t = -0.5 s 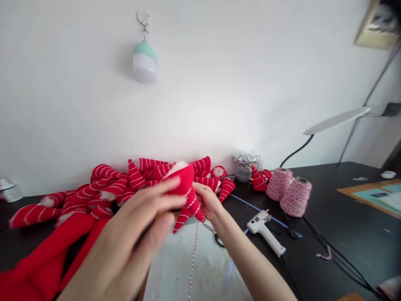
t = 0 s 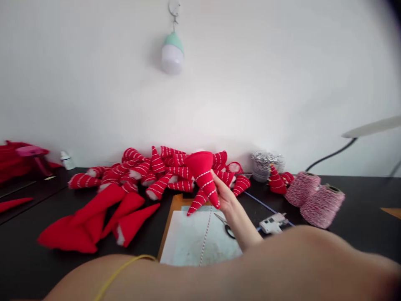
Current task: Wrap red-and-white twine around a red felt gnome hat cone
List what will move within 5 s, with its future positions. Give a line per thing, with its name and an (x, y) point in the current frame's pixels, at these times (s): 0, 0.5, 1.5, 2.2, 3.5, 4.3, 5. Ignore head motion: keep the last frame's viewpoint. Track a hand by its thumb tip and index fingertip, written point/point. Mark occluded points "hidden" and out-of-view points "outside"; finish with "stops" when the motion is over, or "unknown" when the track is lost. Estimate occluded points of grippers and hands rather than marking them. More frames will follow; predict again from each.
red felt gnome hat cone: (205, 169) (208, 164) (192, 182) (201, 178) (197, 185) (208, 174) (207, 174)
red-and-white twine strand: (204, 251) (203, 273) (206, 240) (210, 228) (208, 240) (211, 233) (208, 241)

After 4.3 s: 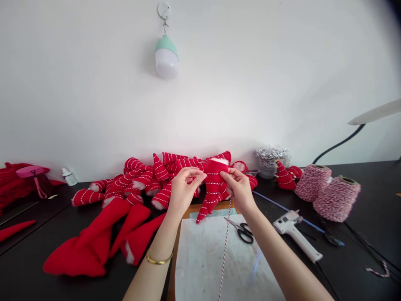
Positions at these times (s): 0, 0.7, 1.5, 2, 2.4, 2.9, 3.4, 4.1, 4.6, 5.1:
red felt gnome hat cone: (215, 180) (214, 181) (212, 184) (211, 194) (203, 190) (202, 191) (211, 181) (206, 186) (209, 181) (206, 188)
red-and-white twine strand: (226, 244) (225, 255) (228, 272) (226, 245) (231, 252) (227, 257) (229, 262) (231, 257) (226, 254) (240, 254)
left hand: (205, 175)/(203, 174) (210, 184)/(210, 187) unknown
right hand: (222, 172)/(224, 173) (220, 173)/(222, 174) (217, 179)/(220, 177) (211, 180)/(212, 180) (216, 181)/(216, 181) (217, 178)/(217, 174) (218, 176)/(220, 178) (222, 174)/(219, 170) (220, 174)/(220, 171) (223, 172)/(220, 169)

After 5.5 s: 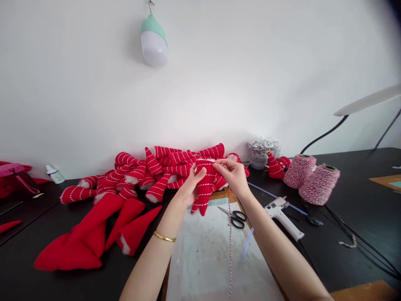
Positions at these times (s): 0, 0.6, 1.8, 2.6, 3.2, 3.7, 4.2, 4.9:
red felt gnome hat cone: (205, 181) (201, 181) (203, 178) (208, 179) (214, 194) (207, 191) (201, 192) (205, 195)
red-and-white twine strand: (230, 238) (233, 239) (235, 239) (236, 241) (232, 245) (235, 240) (240, 245) (234, 248)
left hand: (206, 168)/(202, 163) (203, 168)/(207, 169) (205, 168)/(205, 166) (200, 164)/(191, 157) (210, 174)/(210, 174) (202, 169)/(200, 175) (193, 167)/(194, 173) (204, 177)/(204, 175)
right hand: (213, 165)/(213, 165) (215, 164)/(214, 162) (214, 164)/(213, 161) (213, 165)/(213, 168) (209, 169)/(208, 171) (210, 169)/(208, 167) (212, 171)/(209, 170) (203, 174)/(203, 177)

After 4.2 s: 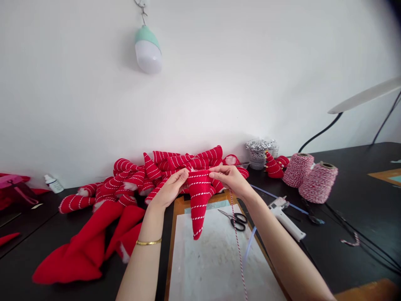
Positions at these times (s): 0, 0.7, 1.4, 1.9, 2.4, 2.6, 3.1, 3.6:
red felt gnome hat cone: (199, 196) (203, 199) (204, 185) (206, 186) (204, 184) stops
left hand: (190, 172)/(192, 177) (202, 182)/(202, 179) (201, 181)/(201, 181) (204, 178)/(202, 180) stops
right hand: (209, 174)/(206, 174) (201, 178)/(201, 181) (204, 179)/(203, 181) (204, 176)/(204, 180) (205, 175)/(204, 181) (204, 175)/(204, 181) (205, 174)/(206, 180) (205, 172)/(208, 177)

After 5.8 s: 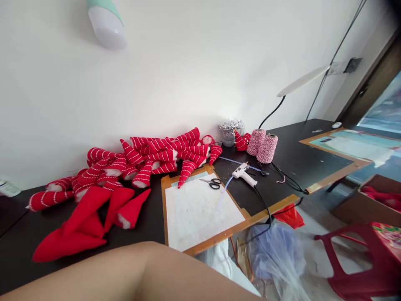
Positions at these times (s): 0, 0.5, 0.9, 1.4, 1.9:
red felt gnome hat cone: (134, 176) (130, 217) (124, 275) (151, 265) (162, 254)
red-and-white twine strand: (154, 213) (139, 285) outside outside (171, 282)
black-handled scissors: (212, 182) (212, 182) (213, 188) (209, 205) (192, 295)

